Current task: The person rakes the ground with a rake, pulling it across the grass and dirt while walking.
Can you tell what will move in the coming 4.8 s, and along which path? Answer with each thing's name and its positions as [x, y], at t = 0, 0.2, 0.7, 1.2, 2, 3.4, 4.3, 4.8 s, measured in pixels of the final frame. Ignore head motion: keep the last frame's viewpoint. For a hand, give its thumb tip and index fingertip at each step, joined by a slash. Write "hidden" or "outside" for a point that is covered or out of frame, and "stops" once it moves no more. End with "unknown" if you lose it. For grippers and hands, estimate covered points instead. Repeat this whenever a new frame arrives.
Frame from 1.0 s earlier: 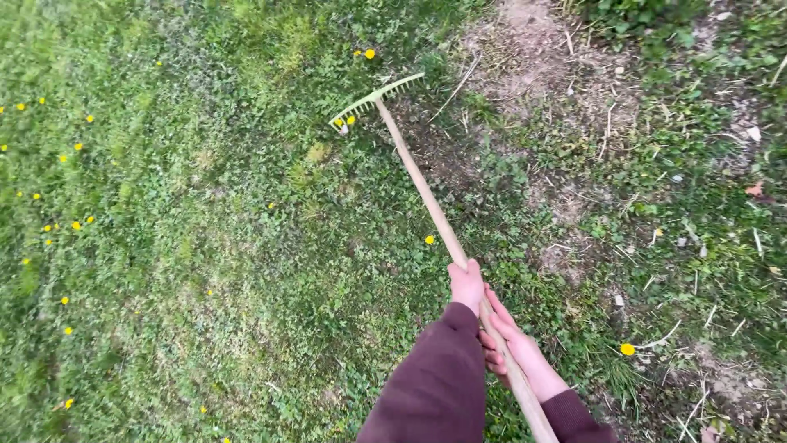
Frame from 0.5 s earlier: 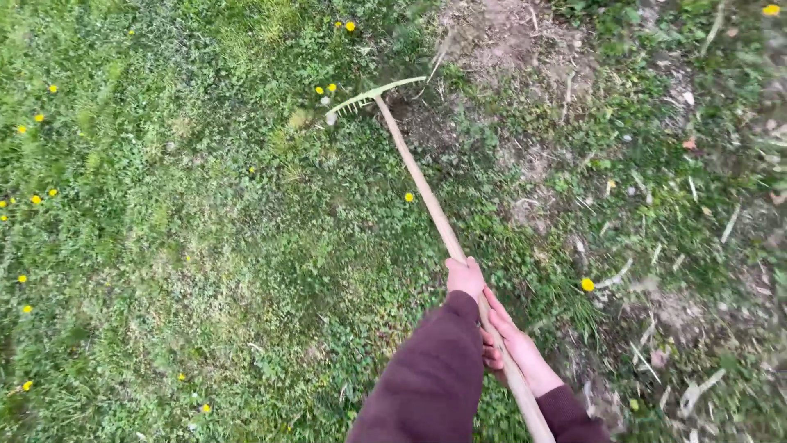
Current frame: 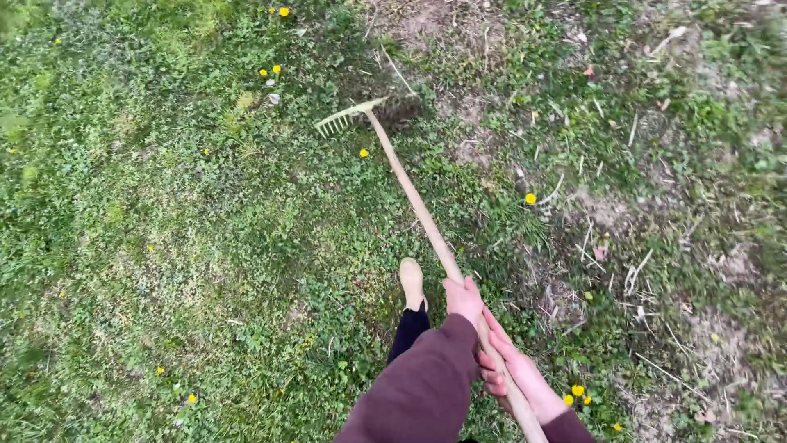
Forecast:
rake with wooden handle and green head: [434, 235] [437, 263] [383, 183] [342, 149] [377, 227] [430, 223] [437, 248] [452, 392]
left hand: [466, 277]/[461, 285] [478, 315]/[475, 319] [418, 231]/[416, 235] [362, 175]/[361, 183] [402, 265]/[392, 262] [445, 265]/[434, 258] [448, 283]/[438, 275] [470, 438]/[462, 426]
right hand: [489, 335]/[479, 309] [497, 394]/[495, 352] [422, 279]/[421, 250] [362, 192]/[367, 184] [403, 309]/[409, 291] [449, 316]/[456, 290] [449, 333]/[460, 312] outside

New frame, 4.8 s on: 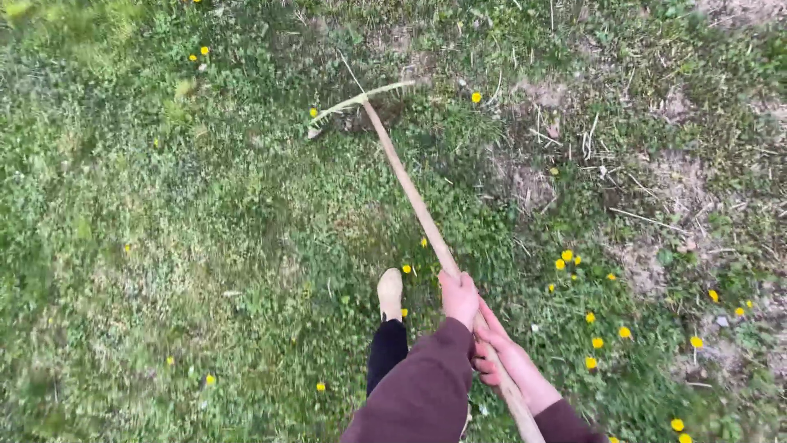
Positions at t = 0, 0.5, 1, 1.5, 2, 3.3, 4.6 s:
rake with wooden handle and green head: [430, 229] [451, 252] [428, 209] [422, 218] [461, 318] [423, 335] [447, 427]
left hand: [462, 274]/[454, 271] [484, 300]/[477, 297] [452, 241]/[444, 242] [441, 240]/[433, 244] [483, 344]/[472, 343] [459, 362]/[445, 351] outside
right hand: [477, 330]/[476, 302] [498, 354]/[489, 326] [457, 259]/[454, 248] [449, 272]/[450, 257] [503, 404]/[502, 377] [475, 434]/[471, 397] outside

